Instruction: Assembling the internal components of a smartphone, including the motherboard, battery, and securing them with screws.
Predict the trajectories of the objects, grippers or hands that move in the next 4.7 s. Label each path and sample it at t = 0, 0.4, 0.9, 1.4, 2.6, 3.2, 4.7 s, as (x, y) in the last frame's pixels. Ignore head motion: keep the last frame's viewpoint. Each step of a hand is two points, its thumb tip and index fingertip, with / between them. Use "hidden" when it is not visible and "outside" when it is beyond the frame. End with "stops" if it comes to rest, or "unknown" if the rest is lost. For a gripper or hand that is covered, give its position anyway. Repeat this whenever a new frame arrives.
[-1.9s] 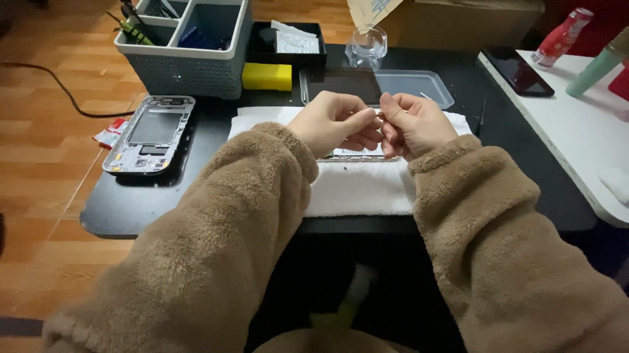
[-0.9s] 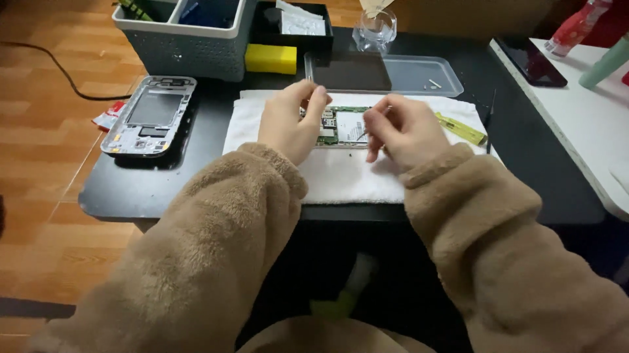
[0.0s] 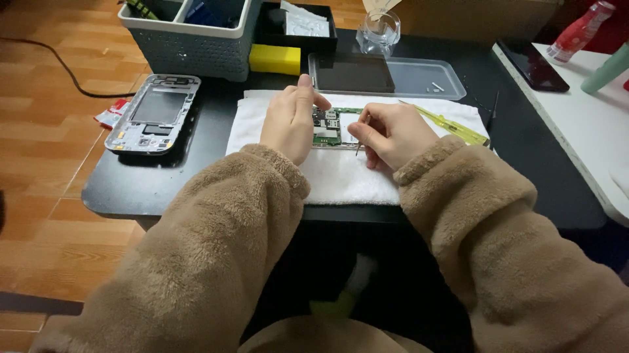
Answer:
small silver screwdriver: (360, 144) (387, 96) (373, 96) (372, 96) (369, 93) (368, 95) (364, 103)
left hand: (301, 74)/(329, 108) (338, 112)/(348, 107) (349, 118)/(355, 120) (348, 117)/(355, 118) (352, 119)/(354, 119) (355, 119)/(356, 118) (349, 124)/(354, 110)
right hand: (349, 126)/(356, 141) (376, 81)/(383, 98) (361, 82)/(371, 96) (360, 83)/(370, 96) (357, 88)/(365, 98) (352, 85)/(369, 101) (359, 97)/(367, 109)

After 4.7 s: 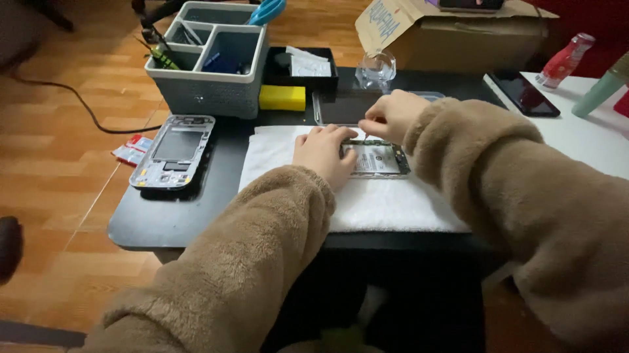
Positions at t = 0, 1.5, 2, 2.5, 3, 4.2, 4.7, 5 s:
right hand: (362, 126)/(370, 137) (356, 112)/(379, 129) (372, 127)/(375, 126) (376, 128)/(372, 132) (372, 127)/(367, 129) (364, 132)/(380, 131) (367, 132)/(375, 127) (367, 138)/(371, 129)

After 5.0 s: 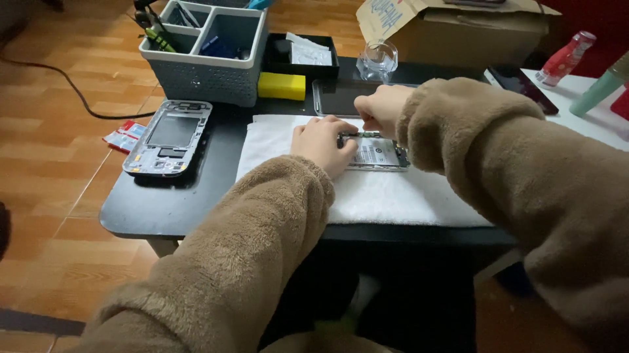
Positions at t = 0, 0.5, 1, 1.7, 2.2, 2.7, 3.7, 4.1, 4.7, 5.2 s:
small silver screwdriver: (365, 126) (401, 127) (436, 127) (439, 133) (434, 133) (430, 132) (449, 101) (422, 104) (421, 105) (417, 106)
left hand: (351, 142)/(358, 135) (360, 144)/(361, 133) (387, 126)/(383, 133) (394, 108)/(390, 111) (387, 107)/(384, 109) (389, 81)/(377, 94) (396, 119)/(397, 110) (403, 115)/(390, 102) (402, 112)/(392, 97) (398, 116)/(390, 102)
right hand: (366, 132)/(369, 123) (369, 124)/(376, 121) (430, 123)/(431, 134) (430, 122)/(435, 140) (427, 123)/(430, 140) (422, 122)/(429, 138) (436, 90)/(435, 102) (420, 92)/(414, 105) (419, 94)/(414, 103) (411, 95)/(408, 104)

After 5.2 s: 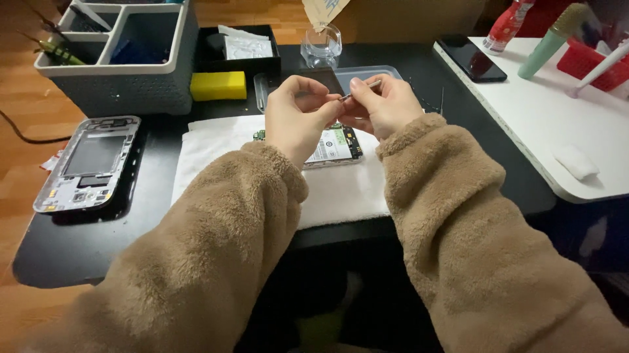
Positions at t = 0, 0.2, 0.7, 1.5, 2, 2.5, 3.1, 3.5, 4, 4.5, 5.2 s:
small silver screwdriver: (361, 90) (361, 91) (363, 89) (347, 105) (345, 106) (350, 107) (344, 114) (342, 116) (345, 114) (343, 120) (341, 121)
left hand: (339, 104)/(330, 90) (339, 111)/(333, 94) (344, 111)/(336, 87) (325, 134)/(330, 133) stops
right hand: (352, 79)/(352, 89) (351, 84)/(354, 93) (351, 83)/(355, 90) (337, 104)/(344, 107) (334, 106)/(342, 107) (337, 105)/(344, 108) (332, 110)/(345, 114) (328, 96)/(354, 117) (327, 85)/(360, 118) (334, 112)/(339, 110) (342, 118)/(345, 111)

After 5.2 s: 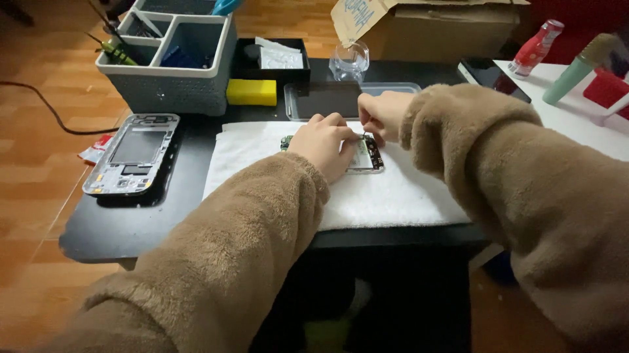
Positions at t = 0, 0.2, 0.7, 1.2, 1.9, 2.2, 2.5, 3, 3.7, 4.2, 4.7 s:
small silver screwdriver: (365, 130) (368, 117) (368, 129) (366, 128) (399, 129) (400, 127) (400, 126) (398, 127) (371, 112) (314, 117) (318, 125)
left hand: (349, 144)/(352, 144) (350, 144)/(354, 142) (350, 143)/(353, 143) (351, 145)/(354, 141) (368, 112)/(370, 107) (360, 109)/(363, 102) (362, 110)/(359, 107) (352, 107)/(348, 108) (297, 126)/(292, 110) (292, 136)/(291, 115) (297, 141)/(296, 118)
right hand: (366, 128)/(369, 121) (354, 127)/(376, 127) (367, 123)/(371, 121) (358, 127)/(372, 124) (395, 129)/(396, 137) (395, 126)/(396, 136) (394, 124)/(395, 137) (391, 124)/(393, 137) (356, 114)/(361, 111) (307, 107)/(310, 116) (309, 112)/(311, 124)

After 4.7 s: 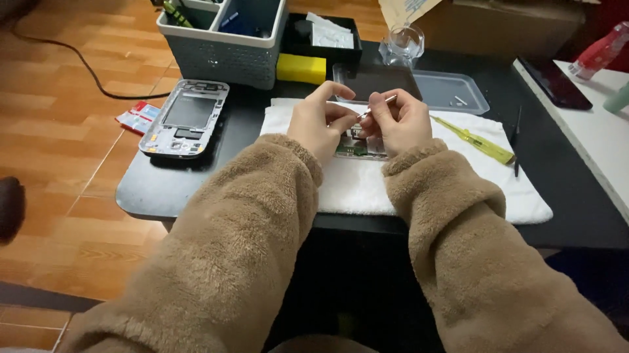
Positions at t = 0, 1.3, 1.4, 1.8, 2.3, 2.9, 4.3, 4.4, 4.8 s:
small silver screwdriver: (377, 107) (381, 107) (381, 107) (383, 104) (381, 103) (394, 87) (377, 103) stops
left hand: (354, 121)/(356, 97) (357, 124)/(362, 115) (359, 122)/(363, 112) (357, 117)/(362, 109) (358, 114)/(359, 103) (375, 96)/(376, 85) (350, 115)/(354, 125) (353, 118)/(354, 128) (355, 121)/(353, 125)
right hand: (371, 93)/(369, 105) (374, 93)/(372, 113) (373, 93)/(372, 111) (373, 94)/(370, 109) (380, 90)/(373, 104) (394, 73)/(389, 87) (367, 96)/(372, 102) (366, 95)/(372, 101) (362, 99)/(366, 103)

